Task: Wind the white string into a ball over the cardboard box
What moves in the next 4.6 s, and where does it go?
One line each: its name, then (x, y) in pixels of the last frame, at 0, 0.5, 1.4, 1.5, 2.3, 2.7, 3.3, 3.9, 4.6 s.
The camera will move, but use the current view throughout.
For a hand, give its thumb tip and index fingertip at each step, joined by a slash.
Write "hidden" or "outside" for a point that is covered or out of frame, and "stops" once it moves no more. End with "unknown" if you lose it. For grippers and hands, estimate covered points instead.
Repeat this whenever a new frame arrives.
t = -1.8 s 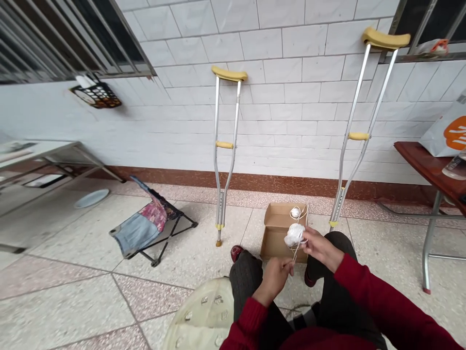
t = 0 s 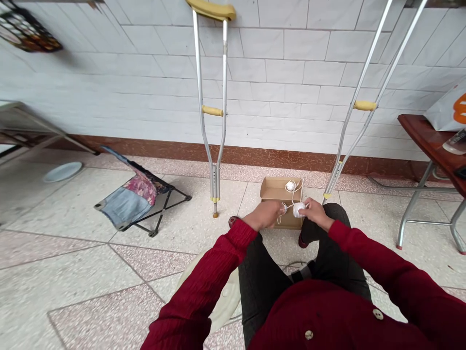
large ball of white string: (299, 210) (291, 193) (296, 218) (297, 219) (293, 208) (297, 224) (296, 218) (298, 222) (290, 245)
left hand: (282, 212)/(280, 218) (290, 218)/(295, 223) (287, 228)/(286, 238) (286, 227)/(285, 237) (288, 224)/(290, 233) (289, 210)/(288, 215) unknown
right hand: (299, 213)/(302, 208) (294, 191)/(294, 193) (297, 222)/(297, 211) (299, 225)/(299, 214) (296, 211)/(294, 207) (300, 227)/(302, 221) (298, 217)/(299, 213) (298, 226)/(299, 219) (294, 251)/(289, 236)

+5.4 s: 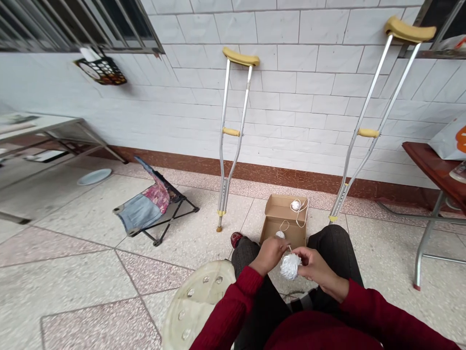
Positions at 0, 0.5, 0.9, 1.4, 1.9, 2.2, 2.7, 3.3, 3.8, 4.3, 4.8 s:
large ball of white string: (290, 266) (302, 239) (297, 230) (299, 250) (297, 209) (295, 241) (302, 231) (313, 208) (345, 194) (359, 190) (351, 199)
left hand: (289, 246)/(288, 252) (295, 236)/(294, 239) (295, 252)/(296, 264) (288, 241)/(292, 245) (298, 234)/(300, 245) (288, 242)/(289, 252) (301, 245)/(298, 255) (288, 236)/(293, 235) (269, 212)/(273, 212) (279, 211)/(280, 211) (261, 201)/(266, 194)
right hand: (294, 270)/(291, 257) (302, 246)/(301, 235) (300, 233)/(299, 229) (301, 253)/(301, 247) (299, 213)/(300, 207) (299, 245)/(296, 240) (305, 234)/(306, 230) (315, 211)/(313, 202) (346, 196)/(344, 187) (360, 196)/(359, 183) (352, 204)/(350, 196)

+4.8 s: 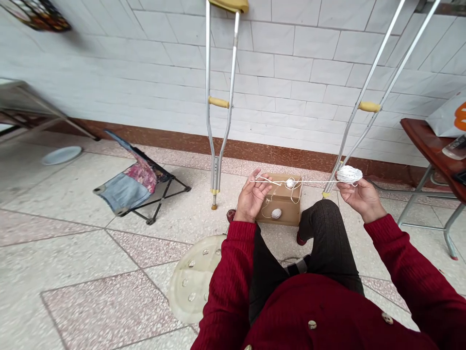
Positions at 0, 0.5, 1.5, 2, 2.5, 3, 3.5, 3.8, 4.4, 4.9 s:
large ball of white string: (349, 175) (339, 164) (295, 188) (301, 201) (299, 203) (304, 207) (310, 190) (311, 185) (306, 220) (301, 189)
left hand: (257, 177)/(261, 170) (275, 221)/(282, 224) (298, 213)/(300, 222) (299, 204)/(297, 212) (300, 216)/(297, 226) (302, 219)/(301, 229) (309, 219)/(310, 232) (296, 229)/(297, 236) (291, 208)/(290, 212) (298, 206)/(298, 214)
right hand: (350, 179)/(349, 172) (341, 166)/(340, 159) (297, 192)/(298, 186) (300, 206)/(300, 199) (301, 207)/(300, 197) (311, 213)/(300, 197) (309, 193)/(312, 187) (314, 184)/(314, 185) (303, 221)/(309, 219) (298, 195)/(302, 188)

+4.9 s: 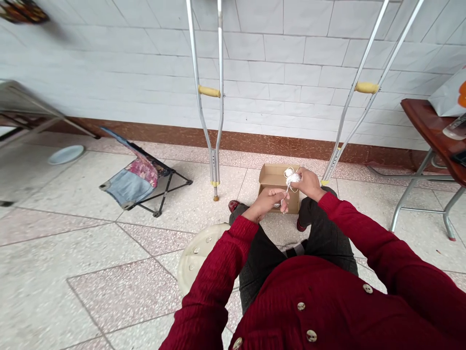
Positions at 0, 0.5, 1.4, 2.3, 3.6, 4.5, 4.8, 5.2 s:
large ball of white string: (294, 178) (292, 173) (294, 197) hidden (294, 164) (293, 212) (295, 202) (285, 180)
left hand: (288, 194)/(288, 202) (281, 198)/(283, 207) (280, 204)/(281, 210) (289, 191)/(294, 194) (305, 196)/(306, 209) (285, 207)/(282, 216) (285, 196)/(282, 203) (294, 210)/(294, 218)
right hand: (290, 184)/(295, 177) (293, 178)/(295, 170) (299, 196)/(295, 191) unknown

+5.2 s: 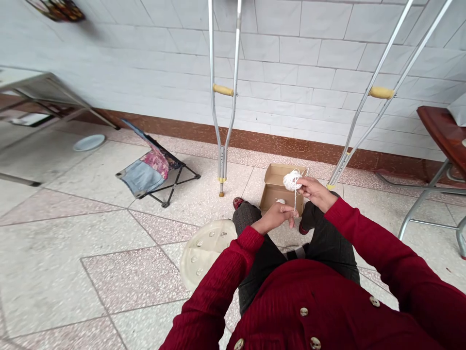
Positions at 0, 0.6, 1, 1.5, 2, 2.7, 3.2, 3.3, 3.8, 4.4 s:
large ball of white string: (292, 181) (293, 217) (294, 180) (300, 222) (310, 213) (303, 187) (293, 205) (293, 215) (303, 169) (305, 215)
left hand: (299, 212)/(299, 220) (279, 183)/(279, 187) (294, 197)/(292, 206) (285, 195)/(288, 199) (268, 181)/(274, 183) (284, 189)/(284, 198) (280, 190)/(281, 197) (282, 185)/(282, 193) (296, 199)/(294, 210) (287, 195)/(283, 204)
right hand: (294, 183)/(295, 182) (297, 219)/(297, 212) (295, 182)/(300, 179) (304, 213)/(300, 209) (315, 212)/(306, 209) (302, 190)/(308, 187) (297, 201)/(295, 201) (296, 209)/(295, 210) (306, 164)/(307, 167) (307, 214)/(306, 211)

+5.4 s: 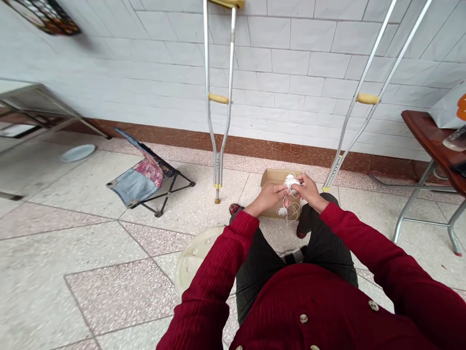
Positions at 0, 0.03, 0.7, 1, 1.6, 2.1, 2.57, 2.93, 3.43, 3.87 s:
large ball of white string: (292, 184) (292, 184) (287, 194) (287, 205) (290, 194) (293, 180) (301, 219) (297, 176) (302, 214) (295, 183)
left hand: (293, 192)/(291, 203) (291, 191)/(290, 201) (281, 200)/(280, 212) (286, 184)/(283, 190) (282, 199)/(283, 207) (291, 197)/(289, 205) (283, 197)/(282, 205) (297, 207)/(296, 218) (283, 203)/(282, 211) (285, 205)/(290, 212)
right hand: (292, 186)/(295, 181) (291, 185)/(294, 180) (290, 193)/(285, 186) (290, 202)/(290, 200) (295, 192)/(292, 190) (295, 178)/(300, 178) (303, 216)/(301, 209) (300, 173)/(303, 173) (302, 211)/(301, 206) (298, 182)/(295, 176)

